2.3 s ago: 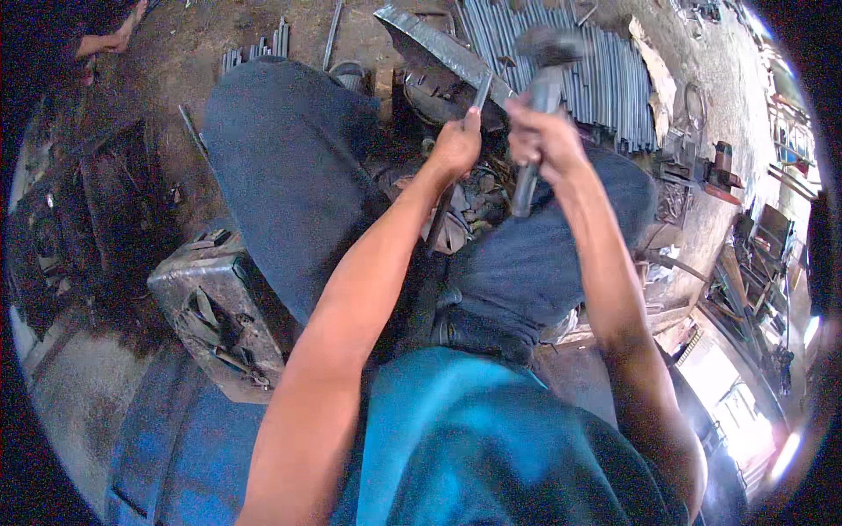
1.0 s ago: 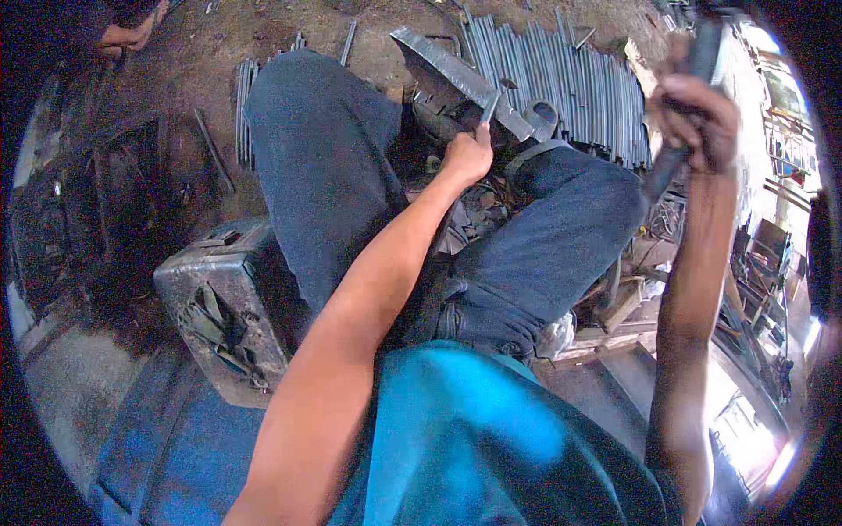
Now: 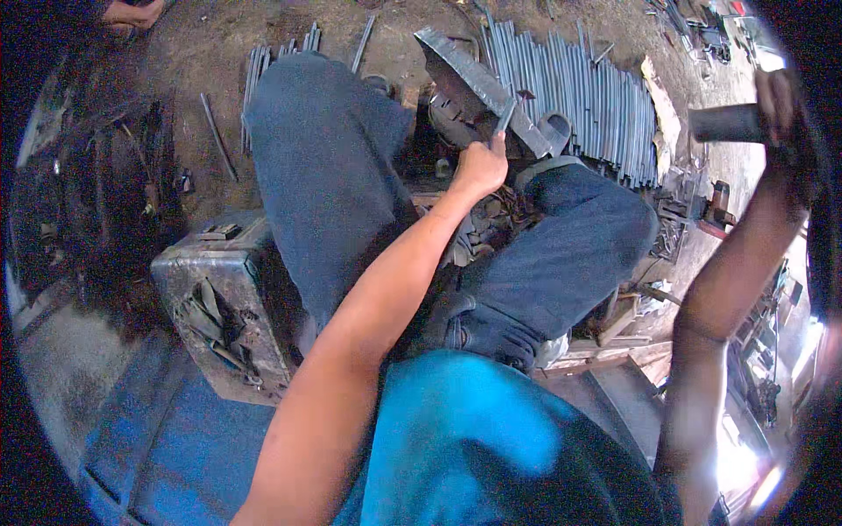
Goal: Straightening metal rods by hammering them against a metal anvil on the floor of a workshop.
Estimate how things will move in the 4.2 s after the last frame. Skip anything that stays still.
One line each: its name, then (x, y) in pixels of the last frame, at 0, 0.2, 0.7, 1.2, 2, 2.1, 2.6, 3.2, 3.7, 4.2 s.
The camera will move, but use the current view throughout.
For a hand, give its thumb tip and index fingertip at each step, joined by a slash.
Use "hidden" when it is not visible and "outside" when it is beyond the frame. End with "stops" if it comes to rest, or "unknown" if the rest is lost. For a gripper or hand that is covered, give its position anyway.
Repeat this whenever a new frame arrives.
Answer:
steel ball-peen hammer: (763, 125) (564, 136) (790, 167) (572, 131) (536, 166) (538, 168) (531, 163) (544, 166) (543, 169) (524, 151)
gray metal rod: (483, 174) (490, 181) (484, 183) (479, 177) (462, 175) (466, 177) (525, 239) (535, 214) (523, 180) (522, 168)
left hand: (501, 131)/(489, 160) (512, 141)/(499, 170) (510, 138)/(493, 165) (500, 136)/(485, 164) (487, 133)/(468, 164) (489, 137)/(473, 169) (547, 218)/(533, 232) (562, 190)/(548, 209) (559, 151)/(530, 178) (573, 116)/(538, 152)

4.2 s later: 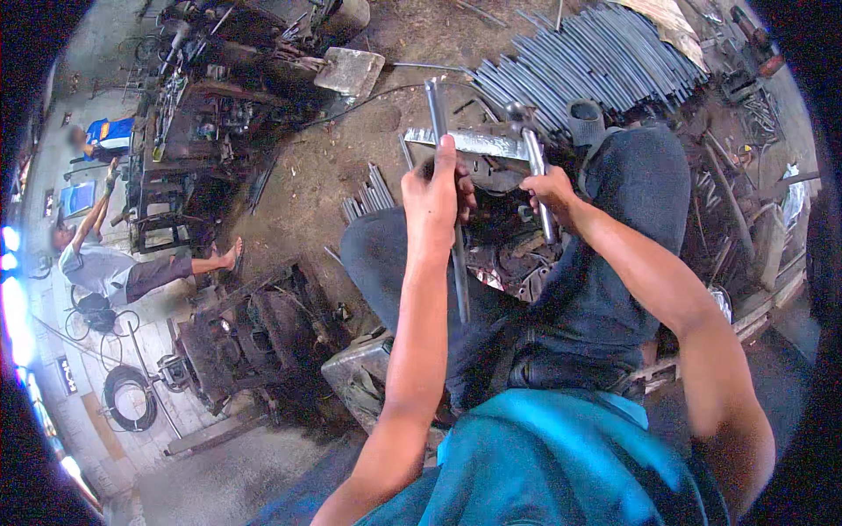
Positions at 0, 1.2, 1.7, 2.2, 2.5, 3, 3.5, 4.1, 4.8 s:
steel ball-peen hammer: (535, 160) (526, 165) (527, 165) (525, 154) (526, 150) (529, 150) (526, 63) (523, 131) (551, 157)
gray metal rod: (451, 197) (497, 234) (502, 226) (502, 225) (503, 229) (509, 232) stops
left hand: (445, 138)/(461, 176) (499, 183)/(505, 199) (506, 182)/(504, 208) (504, 182)/(506, 206) (505, 184)/(505, 203) (512, 181)/(519, 198) stops
right hand: (524, 185)/(532, 186) (532, 201)/(540, 181) (531, 199)/(544, 177) (528, 190)/(531, 153) (532, 183)/(535, 143) (535, 175)/(532, 131) (511, 92)/(522, 26) (530, 155)/(522, 110) (551, 168)/(544, 129)

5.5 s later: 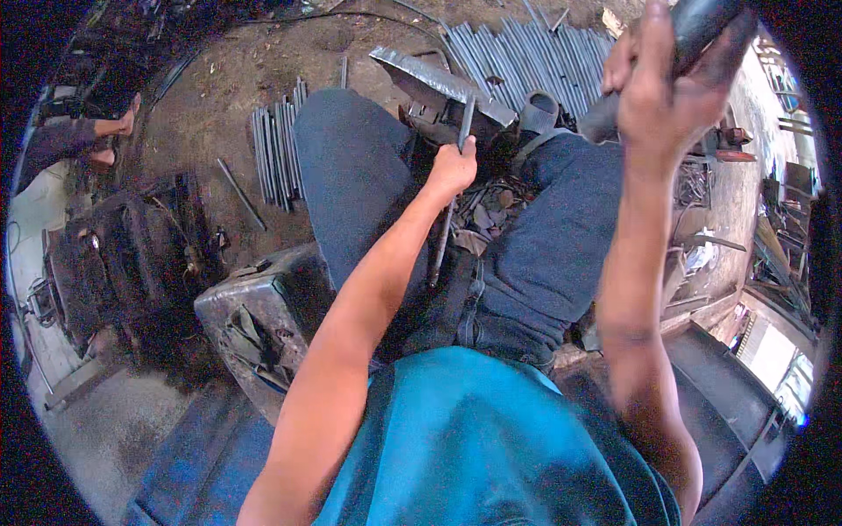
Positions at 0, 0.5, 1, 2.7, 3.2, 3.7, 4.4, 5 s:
steel ball-peen hammer: (678, 39) (507, 107) (715, 6) (503, 132) (600, 50) hidden (574, 61) (547, 73)
gray metal rod: (453, 191) (449, 193) (451, 181) (446, 207) (463, 185) (458, 179) (462, 176) (464, 185)
left hand: (472, 139)/(466, 167) (470, 156)/(455, 178) (473, 125)/(470, 155) (458, 160)/(456, 183) (483, 128)/(479, 158) (479, 127)/(473, 157) (486, 138)/(478, 158) (491, 164)/(481, 170)
right hand: (645, 4)/outside (503, 128)/(517, 82) unknown

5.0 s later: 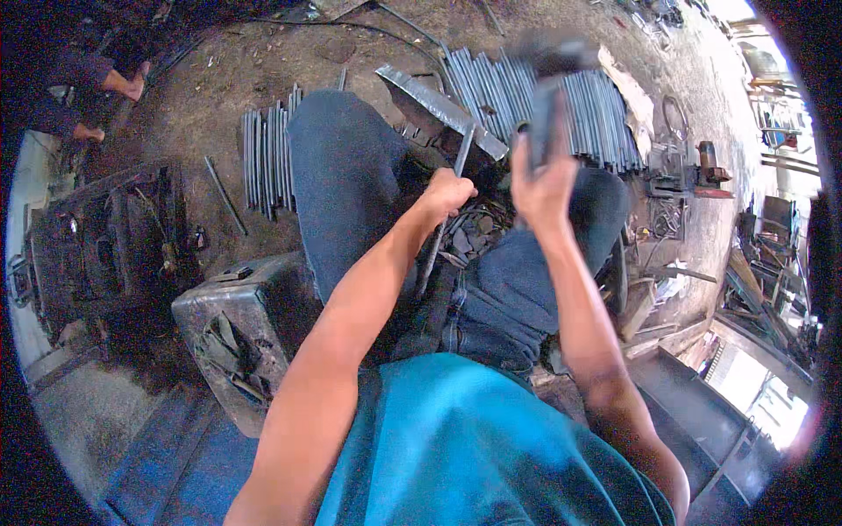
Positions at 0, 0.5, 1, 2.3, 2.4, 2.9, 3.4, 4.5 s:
steel ball-peen hammer: (543, 116) (546, 141) (732, 86) (728, 110) (626, 84) (527, 162) (489, 156) (477, 166)
gray metal rod: (446, 210) (446, 211) (440, 210) (447, 211) (441, 213) (446, 203) (454, 199) (462, 217)
left hand: (474, 192)/(464, 197) (469, 175)/(462, 193) (461, 166)/(450, 182) (472, 166)/(461, 187) (462, 169)/(454, 191) (469, 171)/(457, 192) (475, 173)/(464, 200) (448, 179)/(447, 235)
right hand: (529, 136)/(570, 93) (534, 168)/(554, 129) unknown

